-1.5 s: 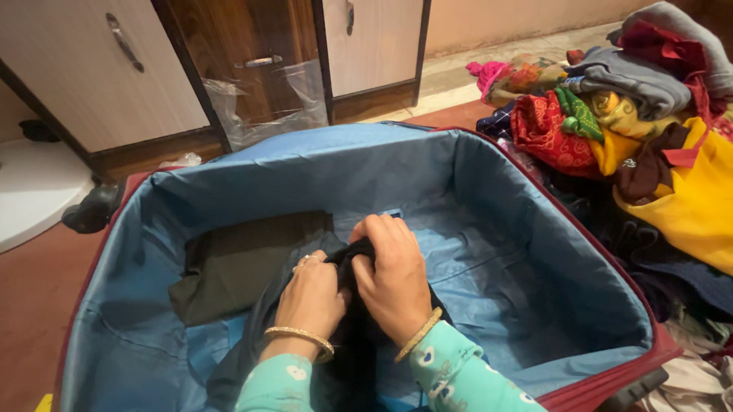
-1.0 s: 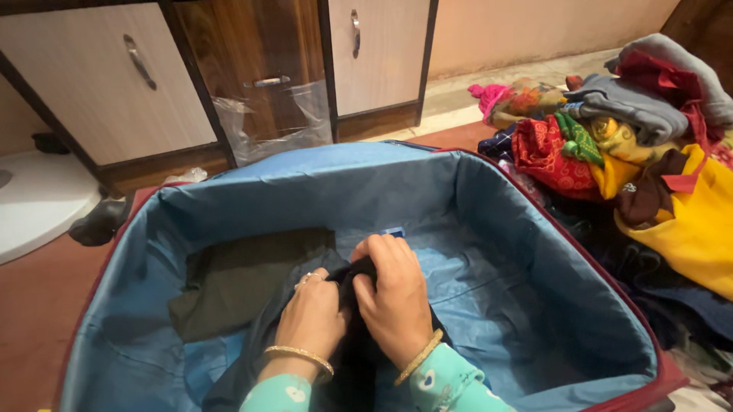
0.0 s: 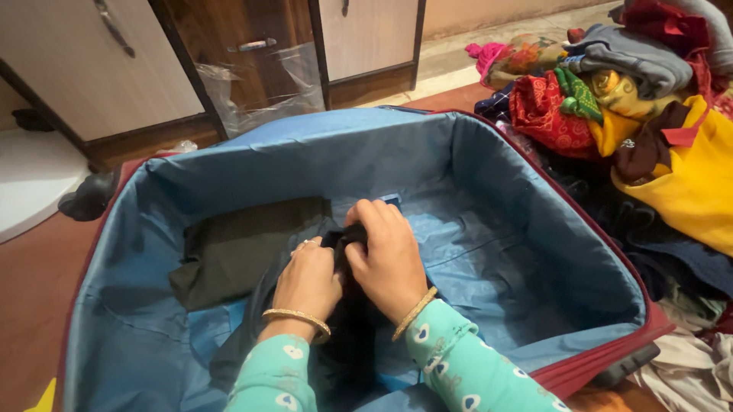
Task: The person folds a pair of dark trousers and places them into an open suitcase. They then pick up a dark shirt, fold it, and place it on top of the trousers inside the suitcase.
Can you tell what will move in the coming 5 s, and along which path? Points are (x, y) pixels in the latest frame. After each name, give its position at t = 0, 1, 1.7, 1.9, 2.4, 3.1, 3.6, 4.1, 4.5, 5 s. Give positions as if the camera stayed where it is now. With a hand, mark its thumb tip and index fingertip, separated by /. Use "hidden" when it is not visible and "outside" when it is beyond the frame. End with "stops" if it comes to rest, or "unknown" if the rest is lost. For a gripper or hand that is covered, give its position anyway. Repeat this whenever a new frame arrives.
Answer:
left hand: (340, 275)/(330, 264) (337, 277)/(329, 265) (329, 253)/(320, 254) (329, 259)/(320, 257) (335, 251)/(327, 241) (335, 248)/(330, 238) (339, 248)/(328, 244) (321, 244)/(312, 241) stops
right hand: (357, 243)/(355, 224) (353, 246)/(352, 227) (350, 249)/(370, 198) (351, 252)/(365, 215) (355, 252)/(348, 236) (347, 242)/(351, 226) (348, 237)/(349, 224) (345, 256)/(328, 221) (337, 261)/(324, 231) (340, 254)/(355, 240)

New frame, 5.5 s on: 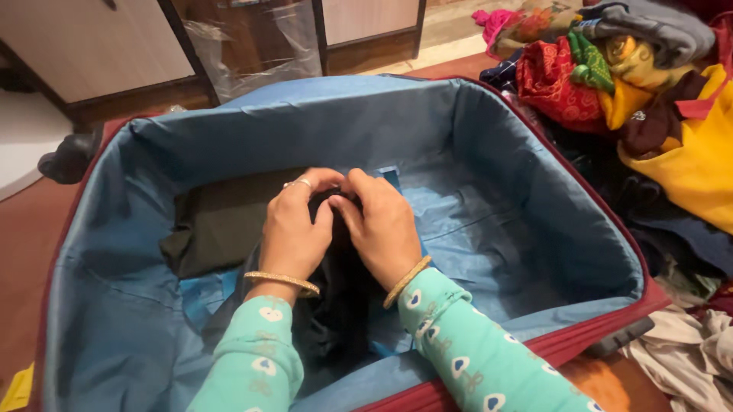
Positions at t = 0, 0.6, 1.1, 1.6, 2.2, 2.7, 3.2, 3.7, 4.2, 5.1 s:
black garment: (332, 280) (330, 274) (333, 269) (338, 266) (349, 257) (360, 248) (369, 245) (351, 252) (333, 287) (347, 258)
left hand: (325, 201)/(329, 181) (316, 194)/(312, 176) (333, 192)/(322, 189) (342, 204)/(337, 194) (357, 227)/(346, 216) (360, 226)/(345, 215) (353, 244)/(344, 231) (320, 207)/(319, 199) (333, 219)/(326, 215) (336, 218)/(338, 189)
right hand: (332, 201)/(348, 196) (337, 207)/(344, 177) (344, 196)/(347, 174) (363, 199)/(367, 176) (398, 183)/(400, 158) (446, 165)/(454, 138) (480, 163)/(496, 140) (449, 137)/(448, 142) (310, 258)/(329, 220) (368, 179)/(378, 172)

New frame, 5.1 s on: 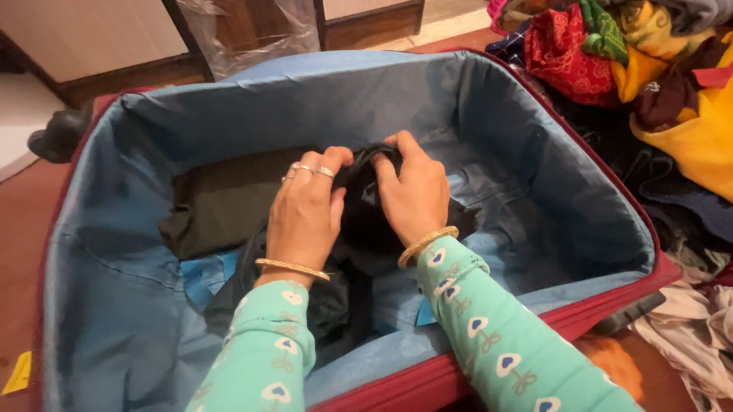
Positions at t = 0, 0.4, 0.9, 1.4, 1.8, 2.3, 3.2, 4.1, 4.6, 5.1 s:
black garment: (355, 235) (353, 219) (355, 209) (363, 192) (376, 193) (354, 196) (343, 259) (360, 167) (340, 221) (343, 231)
left hand: (343, 193)/(345, 163) (336, 201)/(334, 183) (328, 194)/(336, 171) (366, 200)/(343, 158) (358, 197)/(339, 161) (319, 187)/(305, 168) (316, 191)/(327, 185) (261, 189)/(253, 180) (275, 199)/(276, 183) (303, 194)/(302, 181)
right hand: (377, 153)/(387, 146) (394, 130)/(402, 127) (399, 124)/(407, 124) (399, 123)/(402, 119) (429, 112)/(429, 113) (399, 125)/(403, 119) (315, 221)/(306, 144) (443, 107)/(451, 109) (358, 173)/(399, 107) (359, 170)/(360, 153)

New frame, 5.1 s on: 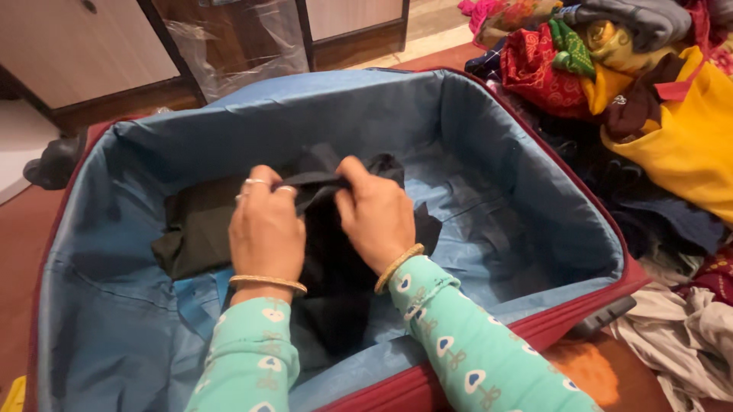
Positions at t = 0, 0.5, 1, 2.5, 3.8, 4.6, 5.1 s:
black garment: (330, 246) (328, 221) (325, 230) (332, 214) (344, 224) (348, 228) (314, 223)
left hand: (291, 211)/(289, 199) (256, 212)/(264, 193) (294, 217)/(292, 196) (293, 198)/(277, 194) (284, 203)/(261, 170) (311, 215)/(308, 198) (213, 189)/(215, 174)
right hand: (343, 187)/(344, 171) (355, 184)/(382, 124) (337, 197)/(333, 182) (328, 222)/(333, 174) (308, 215)/(317, 206) (313, 215)/(322, 209) (317, 209)/(329, 202)

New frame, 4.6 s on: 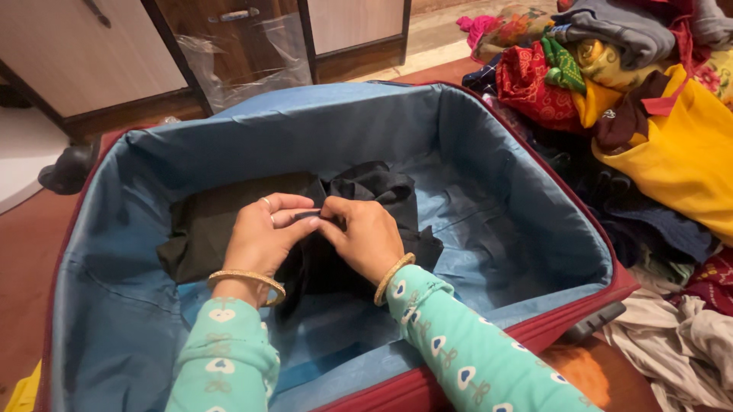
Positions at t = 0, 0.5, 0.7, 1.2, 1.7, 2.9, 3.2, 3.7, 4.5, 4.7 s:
black garment: (349, 235) (317, 230) (301, 229) (328, 240) (296, 173) (332, 286) (331, 281) (341, 269) outside (193, 38)
left hand: (314, 222)/(311, 206) (221, 198)/(223, 183) (159, 211)/(150, 193) (225, 197)/(200, 189) (18, 102)/outside (305, 166)/(309, 142) (321, 191)/(321, 165) (308, 209)/(327, 172) unknown
right hand: (316, 222)/(325, 217) (320, 217)/(331, 210) (344, 195)/(354, 191) (365, 185)/(387, 197) (480, 41)/(481, 62) (329, 165)/(339, 152) (353, 176)/(350, 173) (344, 191)/(338, 180) (362, 269)/(352, 224) (390, 257)/(379, 237)

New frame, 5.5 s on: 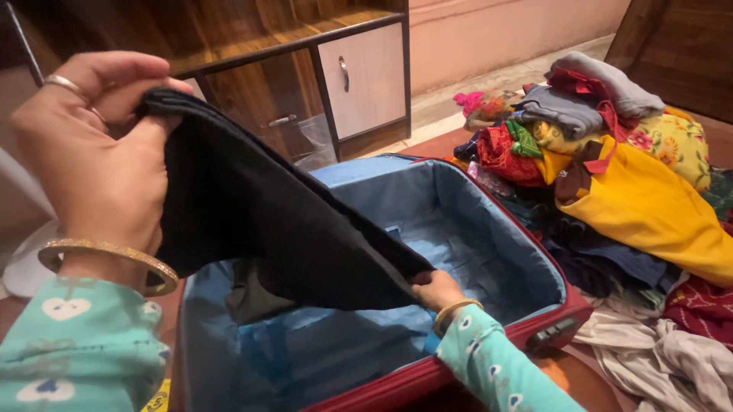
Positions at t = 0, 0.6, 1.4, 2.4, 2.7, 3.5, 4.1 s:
black garment: (269, 217) (246, 277) (273, 284) (292, 274) (302, 251) (323, 252) (312, 256)
left hand: (177, 89)/(158, 70) (120, 200)/(121, 177) (141, 219)/(133, 197) (132, 232)/(134, 212) (146, 222)/(147, 207) (183, 258)/(166, 248) (189, 259)/(179, 253)
right hand: (411, 285)/(412, 280) (429, 307)/(419, 303) (431, 269)/(435, 270) (484, 206)/(477, 201) (472, 148)/(474, 145) (460, 177)/(477, 160) (464, 182)/(476, 175)

